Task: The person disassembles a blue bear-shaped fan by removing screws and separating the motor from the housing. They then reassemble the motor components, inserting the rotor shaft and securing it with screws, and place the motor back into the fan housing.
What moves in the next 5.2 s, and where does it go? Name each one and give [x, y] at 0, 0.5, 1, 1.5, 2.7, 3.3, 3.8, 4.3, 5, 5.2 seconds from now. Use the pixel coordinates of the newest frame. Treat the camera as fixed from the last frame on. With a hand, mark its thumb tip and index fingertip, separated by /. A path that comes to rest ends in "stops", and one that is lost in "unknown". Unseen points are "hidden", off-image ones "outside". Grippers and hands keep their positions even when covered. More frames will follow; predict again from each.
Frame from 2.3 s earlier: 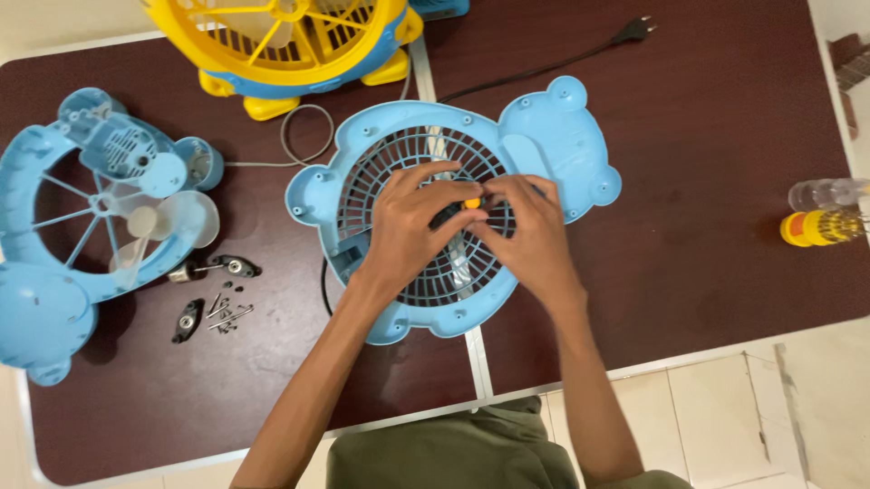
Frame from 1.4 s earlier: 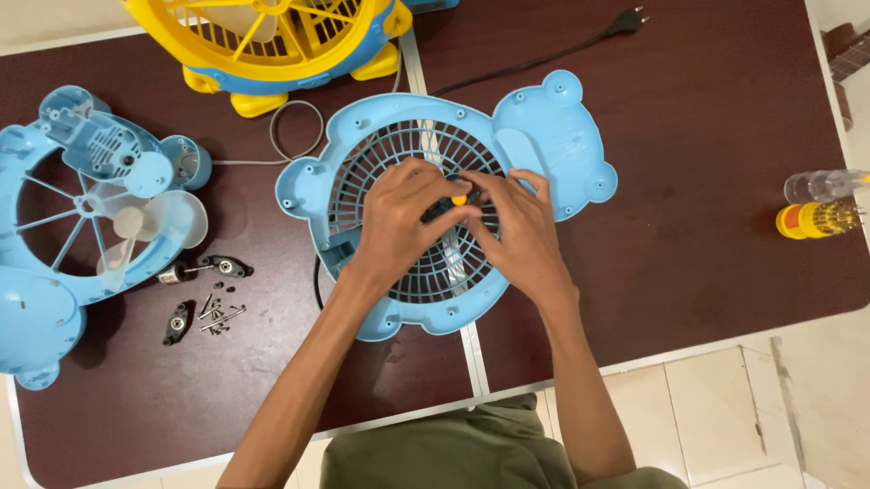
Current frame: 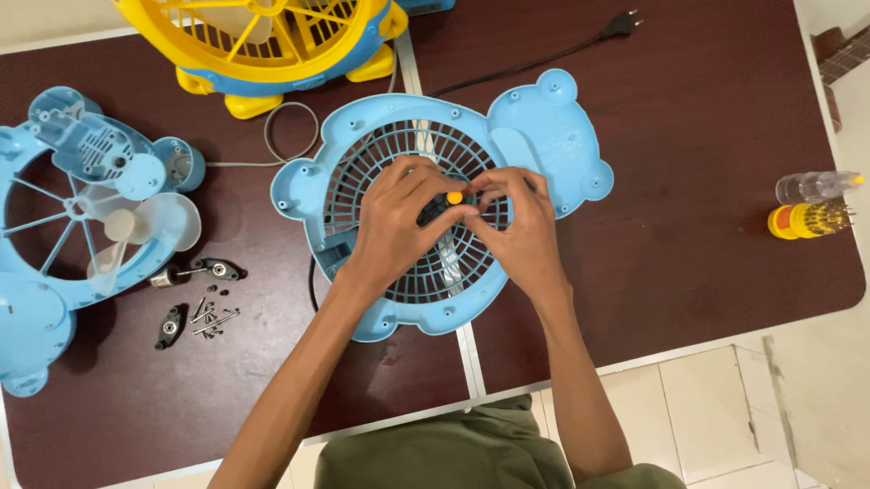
black and orange screwdriver: [454, 198] [464, 199] [466, 209] [467, 205] [469, 194] [474, 200] [484, 202] [496, 194] stops
left hand: [472, 212]/[457, 185] [474, 212]/[467, 183] [475, 223]/[461, 197] [479, 221]/[466, 195] [476, 211]/[465, 183] [471, 214]/[472, 187] [454, 205]/[466, 178] [456, 221]/[473, 214] [457, 217]/[462, 209] [456, 216]/[462, 209]
right hand: [462, 217]/[476, 185] [464, 214]/[481, 180] [465, 224]/[474, 195] [470, 228]/[487, 181] [467, 220]/[486, 169] [476, 218]/[484, 181] [485, 215]/[500, 177] [497, 201]/[511, 173] stops

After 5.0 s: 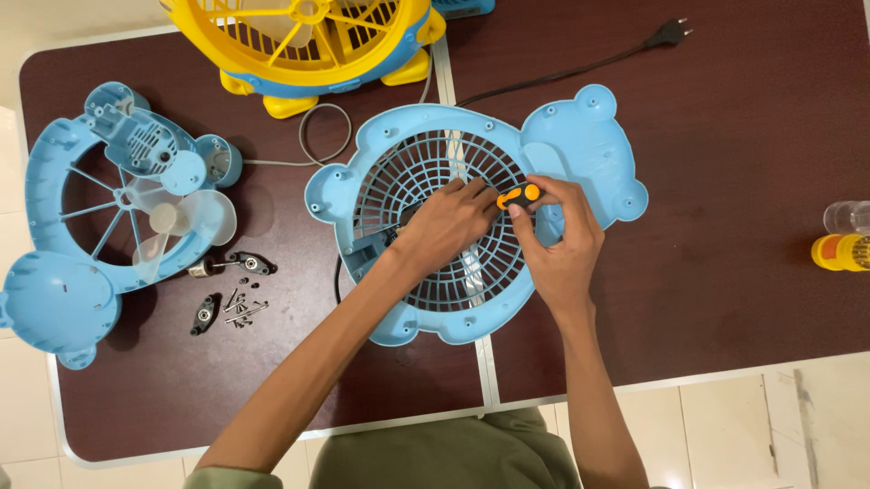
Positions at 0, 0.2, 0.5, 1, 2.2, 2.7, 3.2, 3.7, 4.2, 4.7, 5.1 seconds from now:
left hand: [478, 219]/[484, 212] [476, 218]/[483, 212] [457, 218]/[479, 206] [467, 209]/[485, 197] [460, 216]/[480, 199] [458, 216]/[480, 194] [462, 217]/[482, 194] [460, 217]/[483, 193] [463, 219]/[481, 196] [467, 216]/[470, 205] [465, 218]/[466, 211]

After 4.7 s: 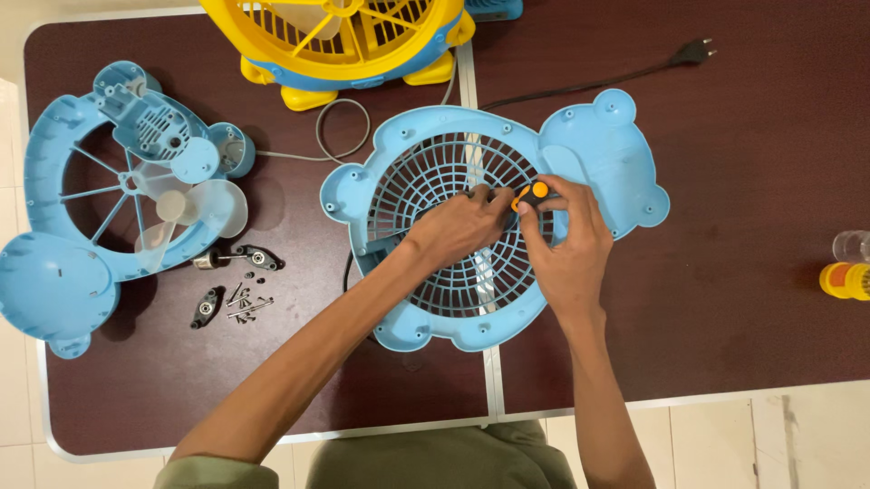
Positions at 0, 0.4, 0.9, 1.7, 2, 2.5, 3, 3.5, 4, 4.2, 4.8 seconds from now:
black and orange screwdriver: [527, 197] [532, 196] [531, 196] [537, 191] [536, 191] [535, 187] [543, 185] [495, 191] [480, 206] [450, 210] [375, 230]
motor stator with copper coil: hidden hidden hidden hidden hidden [458, 221] [444, 207] [402, 210] [339, 216] [306, 231] [324, 247]
black wired rotary switch: hidden hidden hidden hidden [501, 198] [501, 198] [501, 198] [486, 198] [456, 203] [423, 206] [350, 225]
left hand: [476, 219]/[480, 208] [474, 221]/[475, 214] [477, 217]/[478, 209] [478, 216]/[506, 183] [480, 234]/[486, 166] [448, 250]/[448, 203] [442, 243]/[429, 175] [419, 243]/[387, 173] [370, 251]/[317, 180] [339, 258]/[280, 196] [346, 270]/[301, 220]
right hand: [524, 205]/[541, 179] [527, 206]/[546, 180] [526, 204]/[546, 178] [532, 199]/[554, 173] [530, 200]/[550, 173] [532, 192]/[553, 169] [537, 187]/[550, 165] [493, 209]/[472, 171] [441, 220]/[446, 192] [407, 224]/[410, 194] [341, 247]/[336, 203]

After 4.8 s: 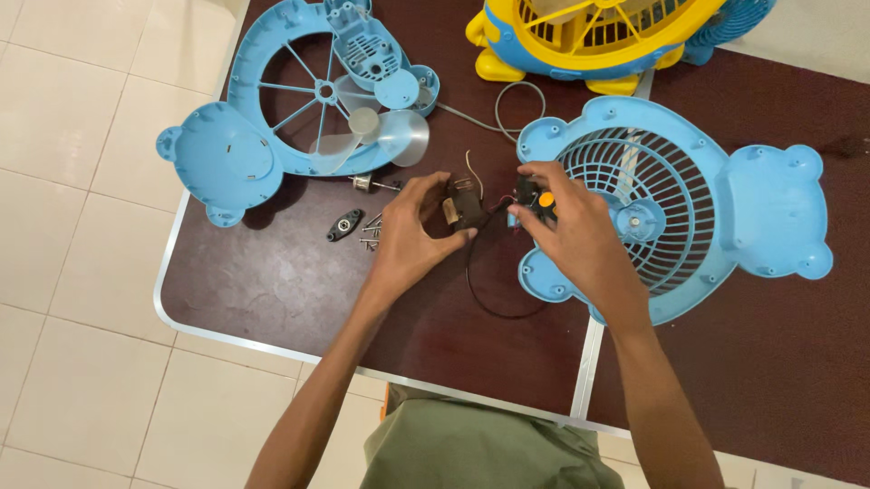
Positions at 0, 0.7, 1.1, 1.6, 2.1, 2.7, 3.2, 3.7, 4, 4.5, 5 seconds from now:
black and orange screwdriver: [545, 202] [531, 214] [542, 217] [618, 213] [694, 234] [813, 299] [694, 272] [672, 266] [661, 263] [704, 293] [782, 298]
blue bear-shaped fan housing with grille: [650, 209] [650, 209] [650, 209] [650, 209] [650, 209] [647, 207] [657, 188] [655, 182] [645, 176] [637, 180] [644, 190]
motor stator with copper coil: [462, 206] [463, 211] [474, 210] [472, 210] [479, 216] stops
black wired rotary switch: [526, 190] [496, 205] [497, 221] [497, 221] [497, 221] hidden hidden hidden hidden hidden hidden
small round white knob: hidden hidden hidden hidden hidden hidden hidden hidden [651, 248] [686, 276] [729, 286]
left hand: [471, 234]/[446, 176] [469, 235]/[456, 180] [476, 232]/[458, 174] [475, 230]/[466, 181] [606, 279]/[607, 231] [651, 322]/[669, 284] [657, 295]/[679, 259] [651, 292]/[675, 254] [644, 288]/[664, 251] [631, 293]/[650, 259] [632, 309]/[649, 277]
right hand: [504, 208]/[519, 166] [496, 231]/[502, 189] [506, 227]/[511, 188] [580, 202]/[584, 179] [655, 220]/[657, 202] [869, 273]/[835, 264] [667, 253]/[682, 237] [632, 238]/[647, 213] [637, 254]/[654, 235] [677, 284]/[692, 261] [742, 268]/[754, 254]

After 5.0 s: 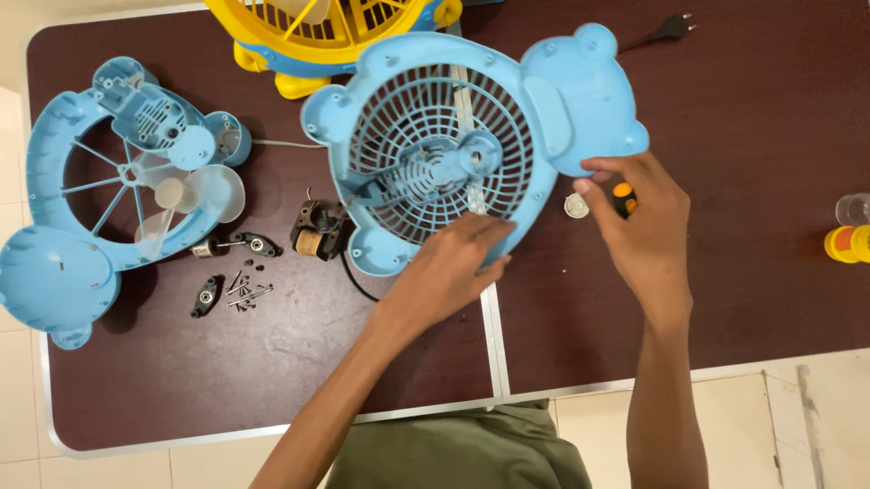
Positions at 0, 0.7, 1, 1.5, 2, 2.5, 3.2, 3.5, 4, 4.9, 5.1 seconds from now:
black and orange screwdriver: [624, 198] [503, 187] [474, 183] [427, 190] [427, 188] [419, 189] [357, 225] [358, 221] [362, 216] [424, 165] [450, 161]
blue bear-shaped fan housing with grille: [461, 145] [494, 164] [506, 168] [509, 160] [487, 163] stops
motor stator with copper coil: [317, 230] [317, 230] [322, 228] [331, 226] [340, 224] [328, 228] [327, 233] [322, 233] [340, 229] [309, 212] [322, 204]
black wired rotary switch: hidden hidden hidden hidden hidden [354, 217] [340, 226] [346, 221] [342, 216] [388, 147] [418, 137]
left hand: [503, 262]/[508, 225] [500, 275]/[505, 246] [384, 210]/[379, 176] [366, 217]/[367, 205] [359, 226]/[350, 199] [346, 227]/[338, 207] [339, 235]/[330, 208] [342, 237]/[334, 210] [369, 257]/[318, 209] [341, 228]/[291, 185] [356, 220]/[302, 176]
right hand: [579, 183]/[585, 165] [479, 194]/[482, 179] [450, 190]/[445, 170] [402, 202]/[402, 190] [391, 198]/[394, 184] [384, 195]/[387, 183] [334, 228]/[327, 214] [338, 236]/[334, 218] [340, 230]/[333, 208] [383, 160]/[385, 145] [409, 150]/[414, 141]

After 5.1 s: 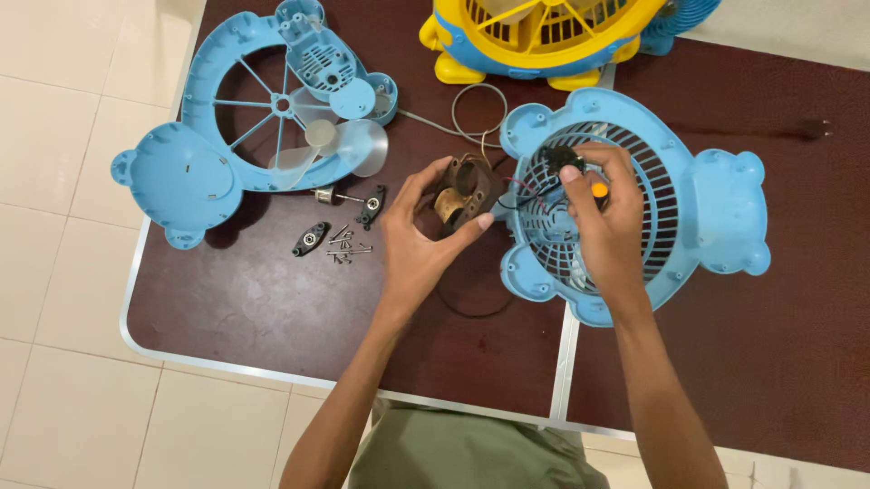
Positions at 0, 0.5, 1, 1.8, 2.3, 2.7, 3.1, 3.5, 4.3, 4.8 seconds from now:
black and orange screwdriver: [598, 193] [631, 228] [629, 235] [615, 233] [601, 203] [498, 217] [455, 218] [460, 214] [497, 211] [516, 212]
motor stator with copper coil: [462, 193] [493, 175] [498, 176] [455, 180] [440, 186] [436, 199] [408, 207] [412, 208] [441, 202] [457, 203]
black wired rotary switch: [563, 160] [609, 192] [620, 198] [584, 181] [416, 143] stops
black oval bearing bracket: [372, 205] [372, 205] [372, 205] [372, 205] [372, 205] [372, 205] [372, 205] [372, 205] [379, 202] [405, 190]
left hand: [486, 217]/[450, 161] [514, 200]/[481, 148] [522, 199]/[483, 144] [474, 204]/[439, 156] [454, 210]/[424, 166] [460, 222]/[407, 170] [432, 223]/[375, 181] [373, 232]/[349, 201] [381, 226]/[368, 213] [385, 206]/[390, 196]
right hand: [563, 171]/[565, 163] [594, 208]/[595, 198] [589, 215]/[591, 202] [579, 211]/[584, 197] [567, 199]/[569, 177] [445, 214]/[468, 171] [412, 214]/[428, 191] [417, 212]/[428, 190] [447, 208]/[459, 181] [467, 207]/[476, 181]

